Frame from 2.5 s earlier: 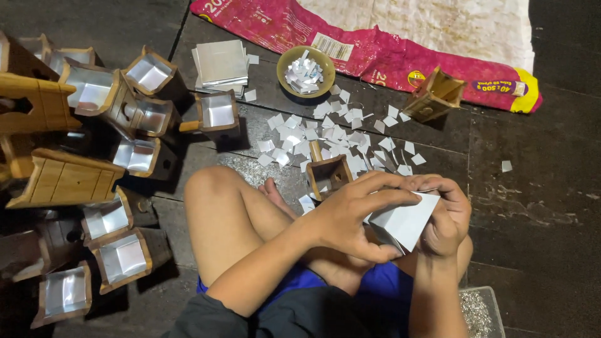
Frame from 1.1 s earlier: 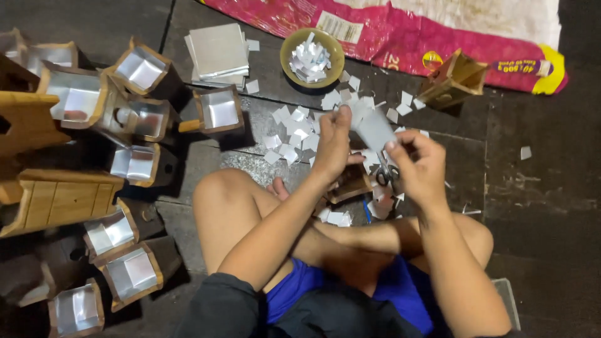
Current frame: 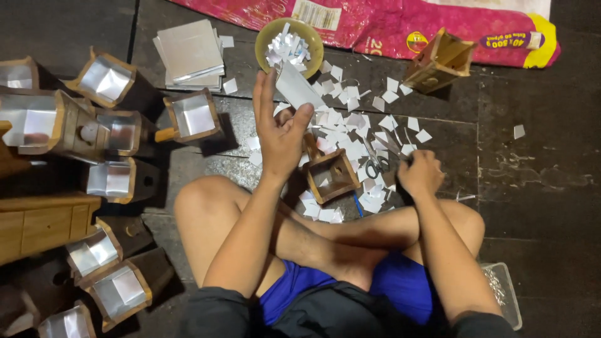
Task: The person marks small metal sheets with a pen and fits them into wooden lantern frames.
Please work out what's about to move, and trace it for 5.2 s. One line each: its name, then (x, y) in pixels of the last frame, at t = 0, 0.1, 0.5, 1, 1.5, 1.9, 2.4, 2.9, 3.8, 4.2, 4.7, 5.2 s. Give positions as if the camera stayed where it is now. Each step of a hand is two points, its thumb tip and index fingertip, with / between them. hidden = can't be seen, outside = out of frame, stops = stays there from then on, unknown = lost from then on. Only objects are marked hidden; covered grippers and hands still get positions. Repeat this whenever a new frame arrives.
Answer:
folded metal sheet liner: (299, 89) (299, 87) (318, 87) (322, 88) (338, 98) (343, 111) (345, 111) (347, 115) (347, 114) (349, 115) (351, 116) (341, 110)
large black-handled scissors: (400, 156) (400, 156) (407, 160) (405, 159) (418, 168) (372, 167) (366, 165) (369, 168) (370, 164) (372, 164) (374, 161) (384, 156)
left hand: (308, 104)/(271, 72) (309, 103)/(275, 68) (332, 113)/(295, 64) (336, 114)/(305, 63) (352, 132)/(334, 81) (357, 134)/(342, 87) (358, 135)/(344, 88) (358, 137)/(347, 90) (360, 138)/(348, 89) (362, 139)/(350, 91) (363, 142)/(353, 93) (359, 131)/(338, 82)
right hand: (402, 164)/(412, 157) (411, 169)/(420, 158) (414, 175)/(421, 155) (407, 177)/(422, 152) (406, 208)/(423, 156) (366, 210)/(370, 157) (361, 202)/(367, 157) (362, 203)/(368, 158) (361, 199)/(373, 160) (364, 197)/(373, 162) (366, 192)/(379, 158) (374, 190)/(383, 159)

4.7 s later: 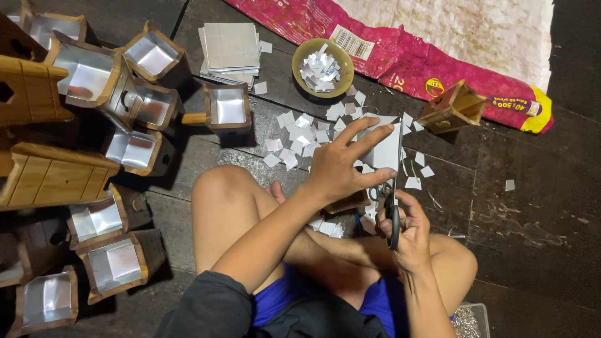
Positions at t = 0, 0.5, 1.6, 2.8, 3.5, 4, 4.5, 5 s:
folded metal sheet liner: (385, 147) (377, 140) (396, 157) (379, 144) (377, 143) (379, 147) (380, 148) (383, 152)
large black-handled scissors: (393, 192) (406, 189) (438, 146) (394, 200) stops
left hand: (392, 173)/(392, 127) (390, 162)/(377, 115) (388, 180)/(400, 139) (390, 171)/(370, 122) (388, 167)/(368, 123) (391, 172)/(370, 127) (393, 174)/(372, 128) (394, 175)/(376, 130)
right hand: (381, 221)/(394, 191) (392, 219)/(401, 192) (419, 162)/(430, 151) (386, 233)/(386, 196) (383, 231)/(388, 198) (383, 233)/(392, 200) (384, 226)/(395, 199) (385, 228)/(393, 202)

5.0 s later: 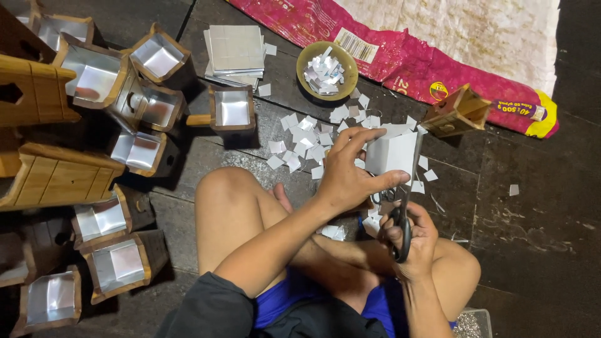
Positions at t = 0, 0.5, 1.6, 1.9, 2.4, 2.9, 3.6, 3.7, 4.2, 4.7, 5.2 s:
folded metal sheet liner: (391, 155) (385, 162) (378, 146) (381, 151) (369, 142) (376, 146) (396, 182) (395, 187) (414, 184) (364, 190) (354, 192)
large black-handled scissors: (404, 202) (437, 194) (417, 198) (399, 205) (393, 214) (384, 216) (384, 216) (384, 216) (384, 216) hidden hidden
wooden lantern frame with handle: (355, 208) (355, 208) (355, 208) (355, 208) (355, 208) (355, 208) (355, 208) (355, 208) (344, 195) (354, 186) (357, 197)
left hand: (402, 178)/(384, 133) (386, 137)/(366, 145) (350, 121)/(377, 138) (363, 125)/(366, 138) (378, 146)/(352, 127) (387, 179)/(361, 124) (389, 212)/(384, 149) (389, 213)/(387, 152) (328, 184)/(332, 169) (334, 180)/(328, 168) (345, 170)/(338, 167)
right hand: (391, 231)/(400, 205) (421, 211)/(430, 195) (407, 215)/(421, 210) (395, 223)/(408, 212) (398, 224)/(399, 227) (390, 224)/(391, 223) (383, 216)/(424, 161) (383, 216)/(417, 163) (401, 200)/(437, 179) (350, 209)/(381, 180) (348, 215)/(367, 182)

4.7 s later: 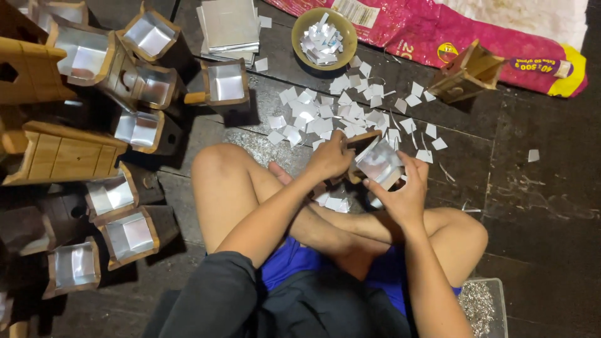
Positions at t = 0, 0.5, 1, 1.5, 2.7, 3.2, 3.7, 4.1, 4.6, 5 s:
folded metal sheet liner: (379, 162) (369, 165) (369, 170) (368, 166) (367, 170) (367, 166) (366, 166) (364, 168) (362, 166) (358, 165)
wooden lantern frame with handle: (364, 156) (365, 166) (364, 169) (366, 166) (373, 173) (380, 166) (380, 165) (378, 167) (376, 164) (372, 161)
left hand: (348, 153)/(343, 141) (358, 141)/(354, 140) (362, 153)/(357, 140) (358, 161)/(354, 144) (355, 168)/(343, 147) (357, 169)/(343, 148) (368, 180)/(348, 146) (361, 184)/(346, 148) (355, 171)/(343, 146) (350, 171)/(336, 145)
right hand: (365, 182)/(398, 152) (362, 189)/(383, 154) (361, 195)/(378, 157) (362, 187)/(378, 156) (390, 175)/(407, 157) (372, 182)/(390, 154) (366, 179)/(386, 152) (369, 175)/(384, 153) (378, 169)/(385, 163) (370, 174)/(384, 156)

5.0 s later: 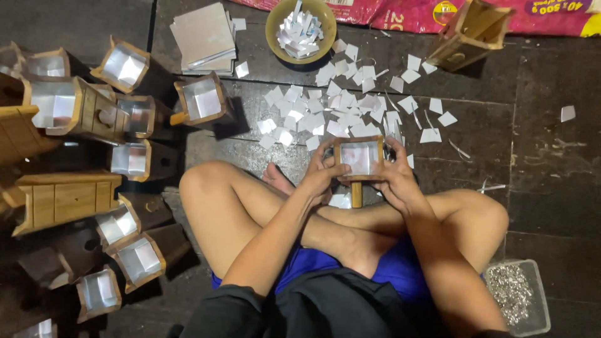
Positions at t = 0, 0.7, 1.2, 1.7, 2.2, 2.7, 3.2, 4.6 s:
left hand: (348, 167)/(333, 140) (348, 166)/(335, 143) (343, 163)/(331, 144) (343, 159)/(330, 141) (345, 158)/(331, 140) (351, 168)/(334, 141) (349, 166)/(335, 140) (358, 174)/(337, 133)
right hand: (372, 167)/(387, 143) (378, 152)/(384, 142) (372, 157)/(381, 148) (374, 156)/(379, 148) (358, 169)/(379, 137) (360, 176)/(377, 144) (382, 146)/(383, 142) (362, 170)/(381, 137)

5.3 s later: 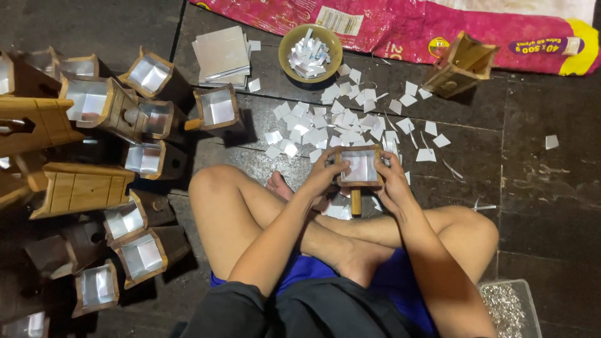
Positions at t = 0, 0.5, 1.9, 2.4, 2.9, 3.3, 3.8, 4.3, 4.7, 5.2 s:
folded metal sheet liner: (358, 166) (355, 165) (392, 219) (429, 331) outside (363, 282) (309, 213) (309, 200) (353, 175) (312, 76)
wooden lantern frame with handle: (358, 168) (355, 167) (385, 253) (389, 312) (393, 331) (402, 313) (329, 219) (314, 206) (346, 180) (292, 91)
left hand: (349, 163)/(339, 149) (344, 168)/(332, 149) (325, 206)/(338, 175) outside/(378, 337) outside outside (274, 226)/(286, 179) (265, 205)/(277, 157) (310, 216)/(290, 178) (242, 237)/(231, 212)
right hand: (376, 159)/(379, 153) (373, 158)/(378, 155) (503, 236)/(446, 228) (462, 266)/(433, 201) (462, 317)/(441, 233) outside/(465, 221) (402, 330)/(420, 229) (365, 269)/(404, 221) (359, 203)/(358, 207) (301, 129)/(298, 126)

